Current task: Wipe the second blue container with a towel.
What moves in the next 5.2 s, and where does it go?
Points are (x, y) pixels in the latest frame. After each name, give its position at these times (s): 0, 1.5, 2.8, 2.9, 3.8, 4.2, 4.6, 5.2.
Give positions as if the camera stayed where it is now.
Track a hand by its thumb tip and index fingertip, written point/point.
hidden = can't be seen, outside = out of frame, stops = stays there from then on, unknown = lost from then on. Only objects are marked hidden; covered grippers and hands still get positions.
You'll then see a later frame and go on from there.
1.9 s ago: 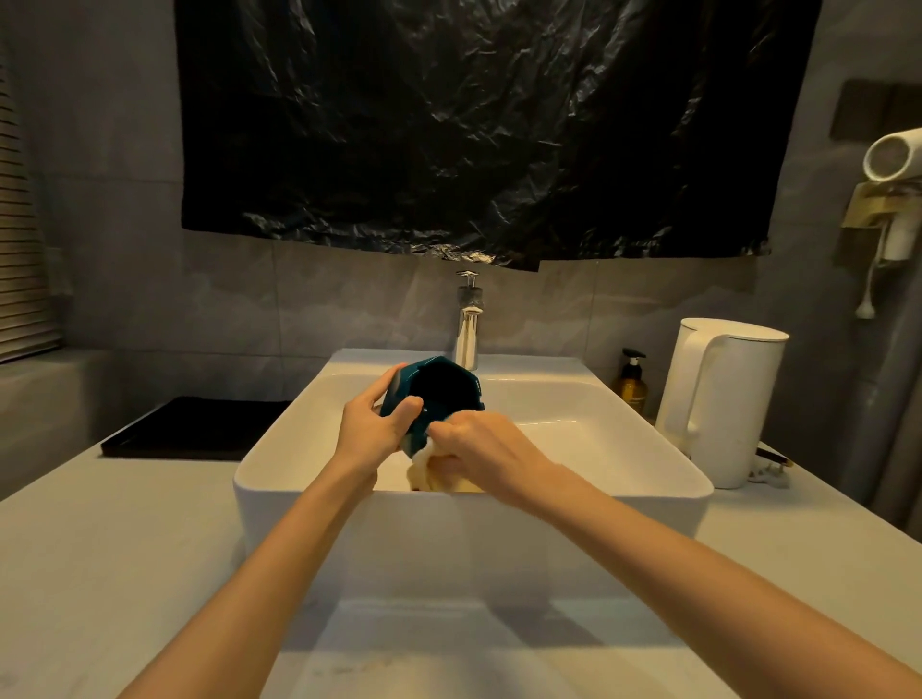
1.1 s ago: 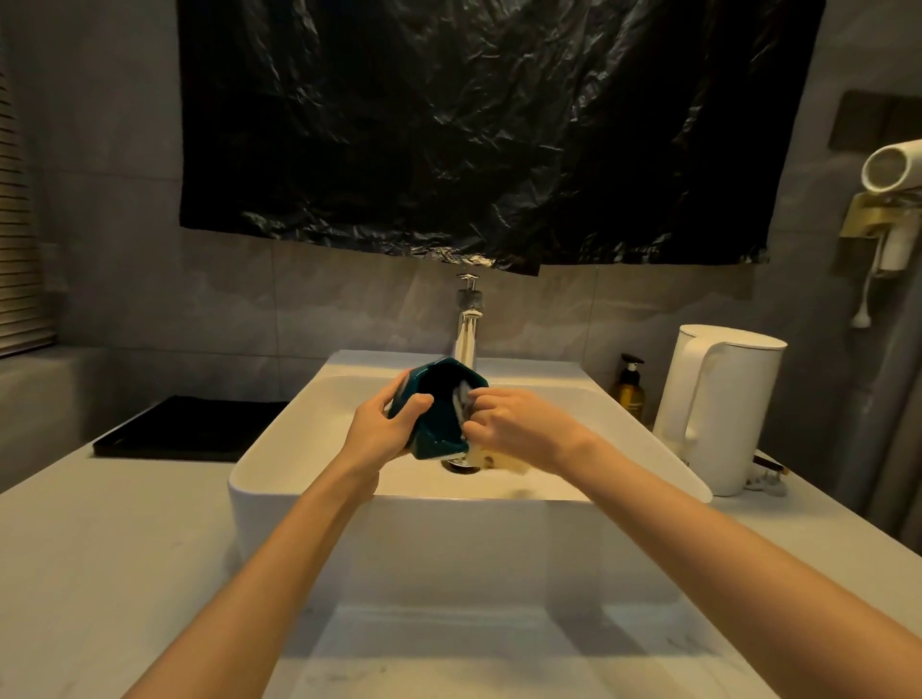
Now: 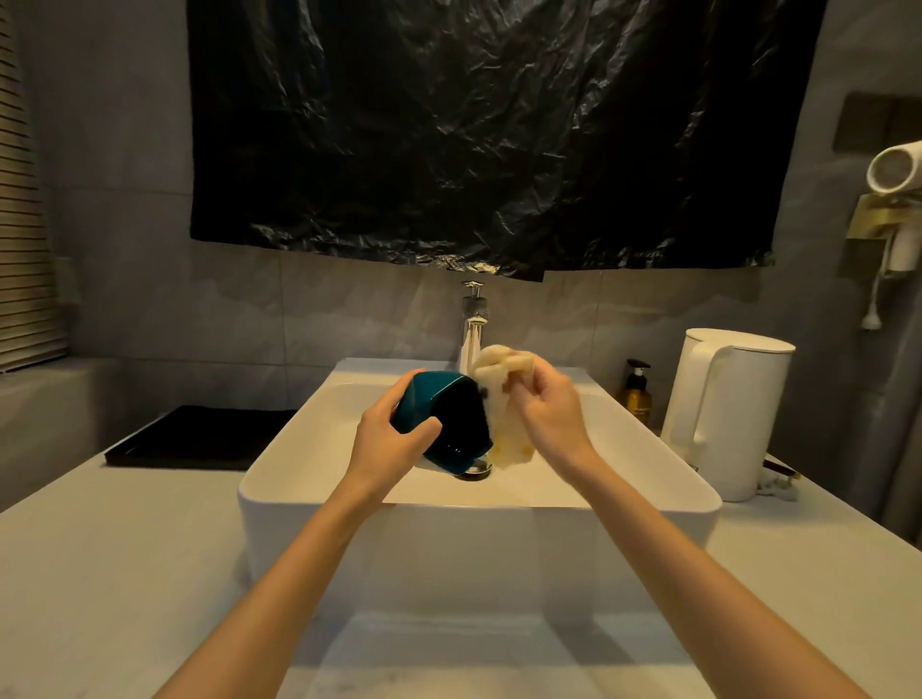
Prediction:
teal faceted ceramic container: (445, 419) (438, 423) (423, 427) (424, 421) (443, 402) (430, 426) stops
cream polka-dot towel: (503, 404) (477, 466) (449, 472) (463, 470) (481, 463) (485, 485) (408, 393) (463, 483)
left hand: (438, 419)/(441, 375) (418, 420)/(421, 390) (409, 411)/(414, 379) (408, 414)/(414, 382) (448, 399)/(428, 375) (414, 412)/(422, 389) (418, 411)/(423, 392) (414, 414)/(419, 397)
right hand: (507, 376)/(492, 363) (456, 386)/(444, 368) (431, 386)/(411, 370) (442, 384)/(420, 368) (467, 377)/(456, 346) (428, 401)/(409, 380) (426, 415)/(403, 395) (423, 406)/(404, 381)

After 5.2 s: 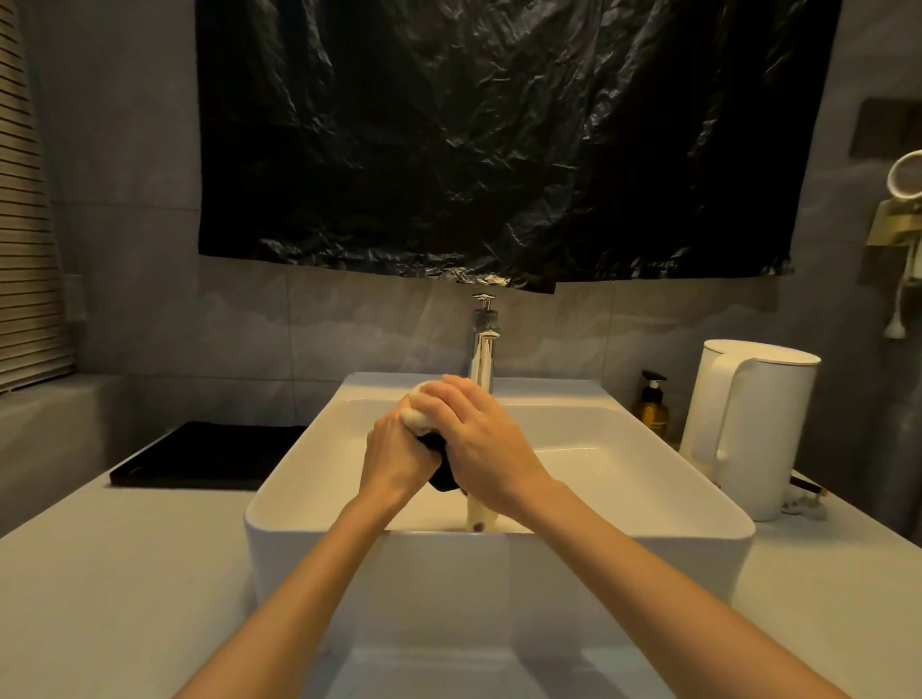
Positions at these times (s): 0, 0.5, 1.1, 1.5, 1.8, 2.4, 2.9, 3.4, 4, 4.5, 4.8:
teal faceted ceramic container: (439, 450) (442, 436) (436, 412) (455, 430) (436, 444) (442, 459) (435, 429) (438, 427) (463, 432) (455, 438) (439, 435)
cream polka-dot towel: (480, 507) (485, 496) (482, 482) (517, 482) (502, 494) (482, 515) (482, 494) (489, 497) (513, 479) (513, 464) (502, 512)
left hand: (427, 433)/(432, 415) (427, 426)/(425, 405) (430, 412)/(422, 393) (446, 425)/(436, 390) (423, 428)/(420, 408) (428, 432)/(428, 416) (428, 419)/(417, 404) (437, 412)/(423, 397) (465, 421)/(451, 395) (430, 433)/(429, 411) (431, 435)/(435, 407)
right hand: (437, 427)/(417, 400) (449, 417)/(434, 379) (462, 388)/(461, 353) (455, 407)/(452, 373) (437, 422)/(421, 392) (443, 441)/(420, 403) (458, 409)/(447, 363) (456, 407)/(447, 364) (466, 390)/(457, 368) (503, 415)/(480, 385) (446, 430)/(439, 383)

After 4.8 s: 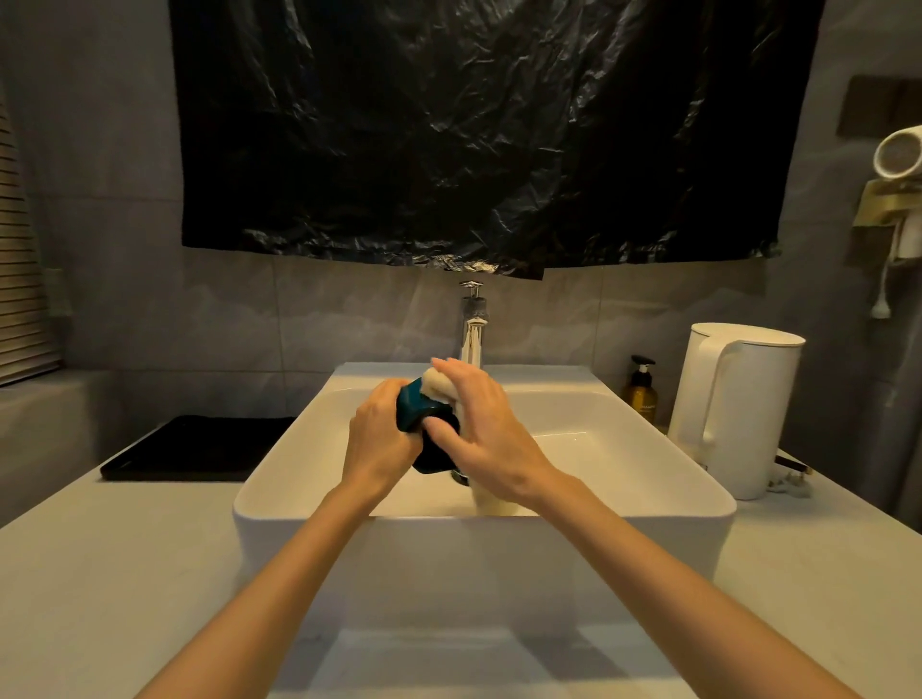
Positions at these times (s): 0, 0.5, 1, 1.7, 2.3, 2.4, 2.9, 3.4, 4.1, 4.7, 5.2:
teal faceted ceramic container: (426, 422) (420, 431) (415, 424) (430, 422) (421, 414) (409, 406) (404, 399) (421, 379) (459, 381) (451, 402) (441, 420)
cream polka-dot towel: (488, 496) (464, 484) (472, 486) (495, 477) (472, 482) (458, 484) (454, 489) (445, 462) (511, 489) (541, 445) (501, 458)
left hand: (418, 422)/(422, 395) (409, 412)/(415, 391) (408, 407)/(412, 402) (431, 396)/(416, 378) (414, 411)/(406, 393) (406, 402)/(396, 390) (426, 388)/(421, 376) (434, 385)/(428, 370) (459, 360)/(464, 365) (436, 368)/(447, 369) (431, 388)/(450, 388)
right hand: (431, 417)/(425, 370) (420, 384)/(401, 374) (421, 368)/(408, 363) (436, 380)/(421, 360) (451, 370)/(435, 355) (447, 392)/(427, 359) (427, 376)/(421, 347) (450, 373)/(463, 333) (471, 382)/(478, 340) (514, 358)/(525, 332) (467, 392)/(460, 371)

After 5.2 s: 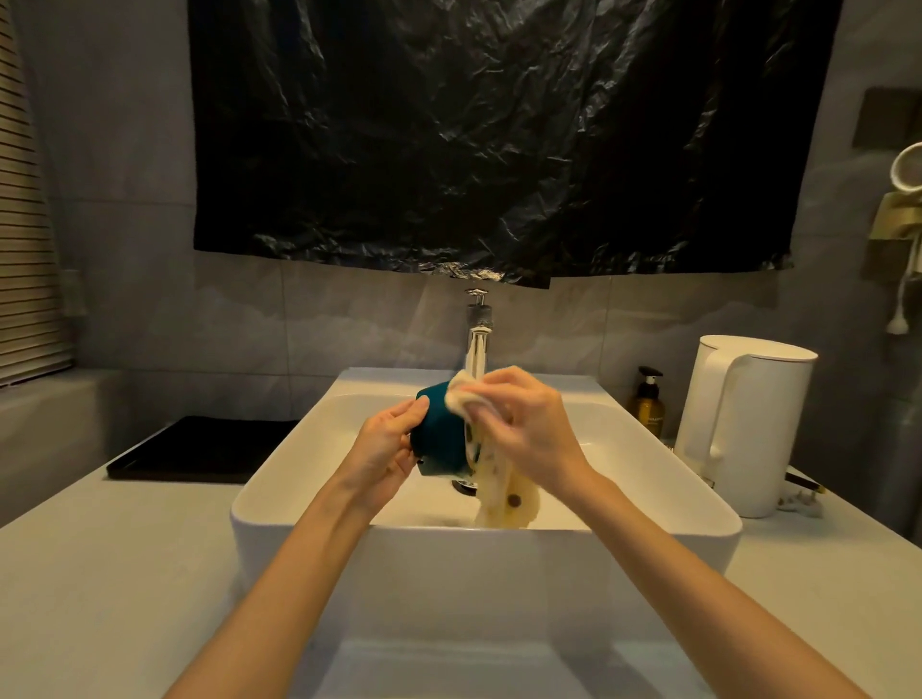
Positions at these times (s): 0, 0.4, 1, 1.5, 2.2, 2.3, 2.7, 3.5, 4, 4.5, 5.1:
teal faceted ceramic container: (441, 428) (444, 434) (446, 427) (447, 419) (436, 407) (431, 405) (422, 402) (399, 405) (422, 425) (437, 422) (437, 427)
cream polka-dot towel: (500, 468) (506, 466) (503, 464) (512, 460) (495, 459) (493, 466) (484, 464) (446, 474) (468, 464) (496, 458) (497, 470)
left hand: (432, 396)/(451, 396) (429, 401)/(447, 398) (422, 398)/(439, 393) (414, 395)/(435, 389) (391, 392)/(412, 385) (387, 390)/(407, 382) (381, 392)/(400, 385) (379, 393)/(403, 389) (402, 394)/(425, 391) (410, 398)/(427, 393) (413, 400)/(428, 396)
right hand: (467, 401)/(461, 379) (472, 386)/(465, 366) (484, 387)/(471, 371) (479, 378)/(461, 357) (480, 383)/(464, 367) (485, 401)/(471, 381) (475, 397)/(471, 375) (412, 418)/(408, 392) (431, 382)/(429, 358) (481, 377)/(485, 362) (463, 393)/(460, 380)

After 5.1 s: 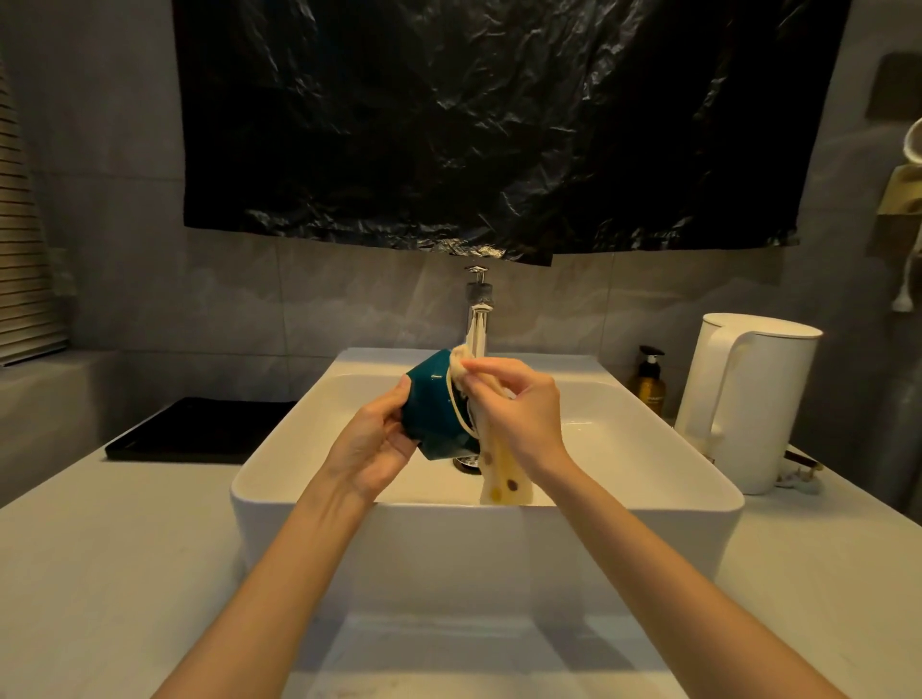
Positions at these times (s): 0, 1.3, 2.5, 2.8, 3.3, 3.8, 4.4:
teal faceted ceramic container: (438, 405) (435, 398) (429, 383) (451, 366) (575, 383) (724, 429) (687, 579)
cream polka-dot towel: (498, 448) (495, 446) (477, 431) (513, 456) (733, 491) outside outside
left hand: (413, 378)/(428, 374) (404, 375)/(419, 370) (402, 357)/(422, 353) (415, 346)/(436, 342) (539, 346)/(564, 350) (673, 381)/(685, 380) (694, 544)/(721, 533)
right hand: (464, 371)/(461, 357) (465, 362)/(462, 357) (444, 338)/(432, 331) (494, 393)/(479, 393) (630, 316)/(611, 298) outside/(894, 421) (751, 562)/(744, 452)

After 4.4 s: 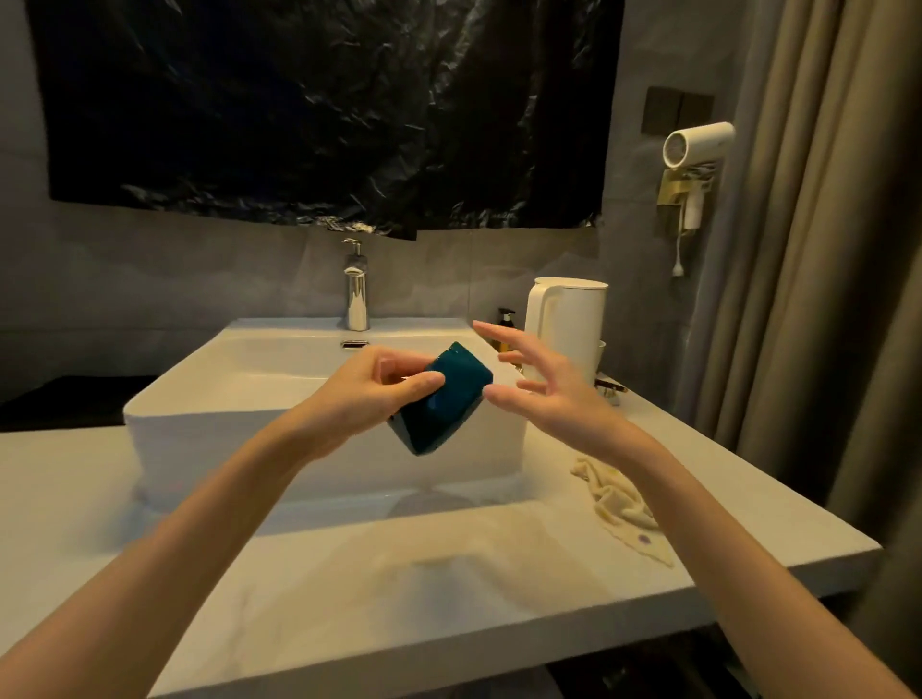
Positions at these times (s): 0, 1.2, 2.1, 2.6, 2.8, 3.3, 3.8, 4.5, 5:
teal faceted ceramic container: (444, 398) (84, 554) (84, 519) (90, 548) (75, 550) outside (32, 355) (77, 381) (57, 359)
left hand: (443, 374)/(463, 370) (78, 583)/(106, 562) (3, 532)/outside (37, 568)/(25, 569) (21, 565)/(5, 566) outside outside (24, 395)/(38, 388) (10, 368)/(22, 363)
right hand: (474, 380)/(473, 321) (91, 598)/(122, 550) (149, 495)/(148, 489) (129, 534)/(162, 532) (113, 542)/(142, 533) outside/(6, 413) (58, 355)/(77, 355) (95, 379)/(131, 378) (78, 362)/(117, 366)

